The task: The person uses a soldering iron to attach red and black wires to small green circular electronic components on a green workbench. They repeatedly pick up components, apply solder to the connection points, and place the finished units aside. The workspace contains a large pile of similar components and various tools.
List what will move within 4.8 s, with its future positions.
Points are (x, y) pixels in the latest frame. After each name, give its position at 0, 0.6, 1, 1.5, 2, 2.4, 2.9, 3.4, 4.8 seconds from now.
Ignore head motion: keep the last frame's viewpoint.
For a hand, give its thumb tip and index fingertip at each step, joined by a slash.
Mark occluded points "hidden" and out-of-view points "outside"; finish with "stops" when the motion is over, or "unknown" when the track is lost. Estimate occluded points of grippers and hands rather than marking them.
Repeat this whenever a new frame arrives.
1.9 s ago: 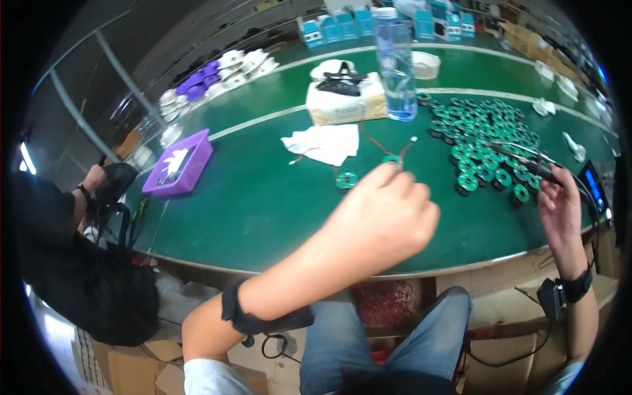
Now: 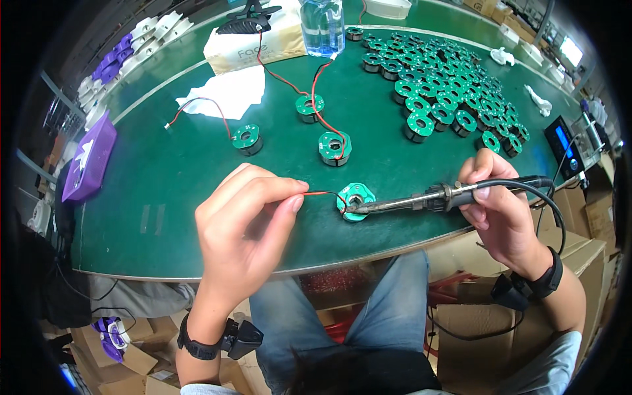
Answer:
soldering iron: (444, 197) (443, 199) (442, 198) (442, 198) (443, 195) (448, 197) (450, 194) (452, 192) (510, 120)
red and black wire: (316, 194) (315, 193) (315, 192) (314, 192) (312, 193) (311, 210) (310, 209) (315, 210) hidden
left hand: (293, 197)/(296, 190) (289, 192)/(295, 188) (289, 193)/(296, 189) (289, 193)/(296, 189) (291, 197)/(295, 191) (284, 212)/(294, 210) (288, 210)/(293, 210) (287, 211)/(294, 210) (331, 121)/(324, 120)

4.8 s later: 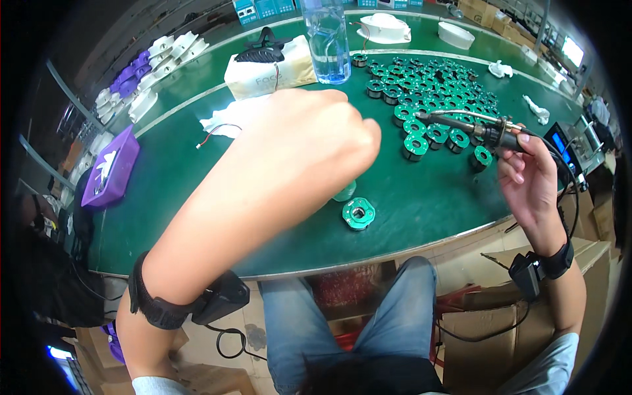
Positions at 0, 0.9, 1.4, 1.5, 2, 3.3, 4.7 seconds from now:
soldering iron: (497, 133) (492, 129) (461, 169) (459, 172) (480, 153) (461, 169) hidden
green circular component: (345, 192) (339, 180) (350, 172) (353, 173) (351, 180) (375, 165) (375, 165)
red and black wire: hidden (313, 187) (333, 190) (332, 181) (324, 164) (354, 162) (355, 168)
left hand: (337, 146)/(331, 145) (298, 178)/(291, 182) (317, 186)/(315, 193) (317, 180)/(317, 185) (347, 173)/(318, 171) (347, 158)/(340, 163) (346, 164)/(343, 165)
right hand: (523, 134)/(510, 130) (521, 131)/(506, 125) (489, 164)/(489, 165) (485, 165)/(485, 166) (505, 151)/(508, 159) (486, 165)/(485, 166) unknown

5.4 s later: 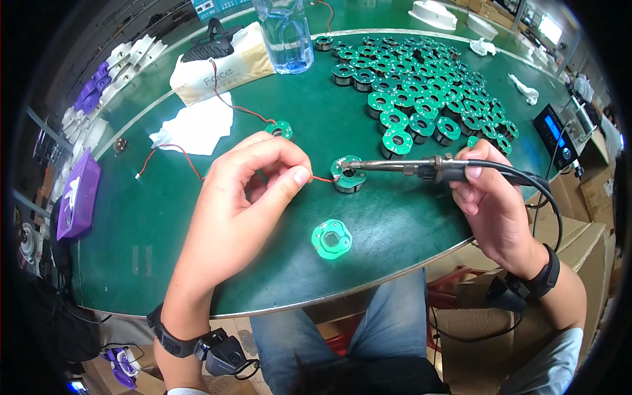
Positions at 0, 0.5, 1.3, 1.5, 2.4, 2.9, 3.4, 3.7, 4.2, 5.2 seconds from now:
soldering iron: (440, 169) (446, 156) (496, 104) (493, 107) (487, 120) (488, 122) (465, 149) (457, 158) (463, 154) (475, 139)
green circular component: (332, 239) (332, 239) (386, 158) (387, 134) stops
green circular component: (348, 173) (343, 174) (366, 135) (360, 115) stops
green circular component with wires: (279, 130) (279, 130) (279, 130) (279, 130) (239, 148) (284, 166) (345, 193) (345, 195) (352, 196) (323, 158)
green circular component with wires: (211, 179) (211, 179) (211, 179) (211, 179) (216, 180) (250, 181) (327, 225) (323, 224) (322, 218) (319, 208)
left hand: (301, 173)/(298, 181) (336, 348)/(355, 329) (377, 253)/(372, 177) (385, 228)/(372, 154) (198, 147)/(189, 150) (247, 142)/(231, 150) (311, 184)/(292, 195) (310, 180)/(293, 185) (318, 187)/(307, 188) (287, 166)/(284, 161)
right hand: (475, 166)/(468, 162) (486, 156)/(482, 156) (529, 117)/(525, 115) (525, 120)/(521, 118) (519, 128)/(516, 129) (518, 129)/(516, 131) (500, 150)/(498, 150) (493, 156)/(492, 156) (496, 150)/(493, 151) (510, 142)/(507, 145)

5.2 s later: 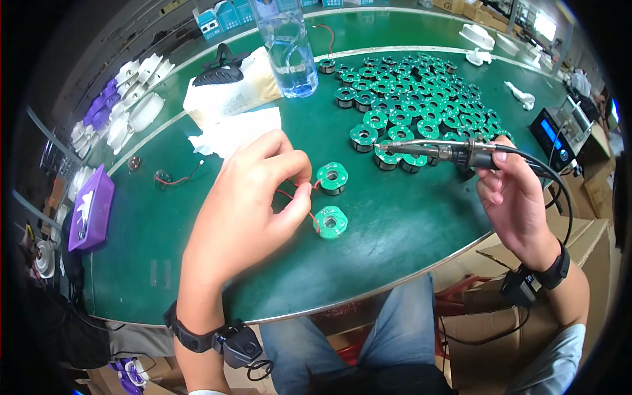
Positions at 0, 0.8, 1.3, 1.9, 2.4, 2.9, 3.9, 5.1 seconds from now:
soldering iron: (469, 153) (447, 180) (435, 190) (436, 193) (437, 193) (437, 194) (437, 196) (442, 196)
green circular component with wires: (332, 178) (353, 198) (349, 197) (348, 199) (348, 199) (348, 200) hidden hidden
left hand: (301, 185)/(298, 181) (320, 199)/(323, 198) (317, 196)/(314, 191) (325, 199)/(322, 196) unknown
right hand: (501, 153)/(499, 156) (481, 172)/(476, 171) (467, 182)/(464, 181) (467, 186)/(466, 183) (467, 187)/(467, 184) (468, 188)/(469, 184) (469, 193)/(471, 188) (473, 186)/(475, 187)

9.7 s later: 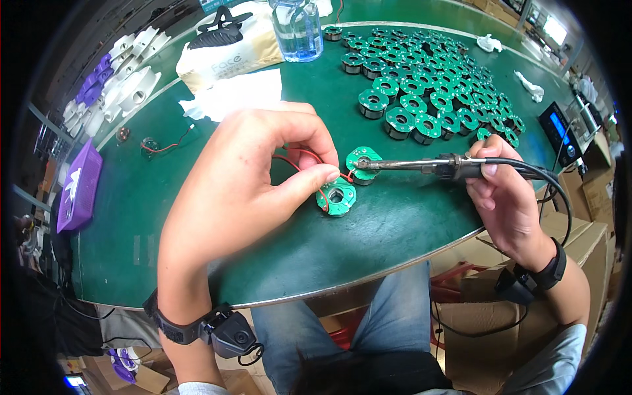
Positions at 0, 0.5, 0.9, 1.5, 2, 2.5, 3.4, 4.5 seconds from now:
soldering iron: (455, 167) (462, 169) (460, 168) (465, 160) (469, 153) (482, 141) (449, 168) (454, 170)
right hand: (490, 162)/(488, 160) (493, 158)/(498, 168) (492, 160)/(498, 166) unknown

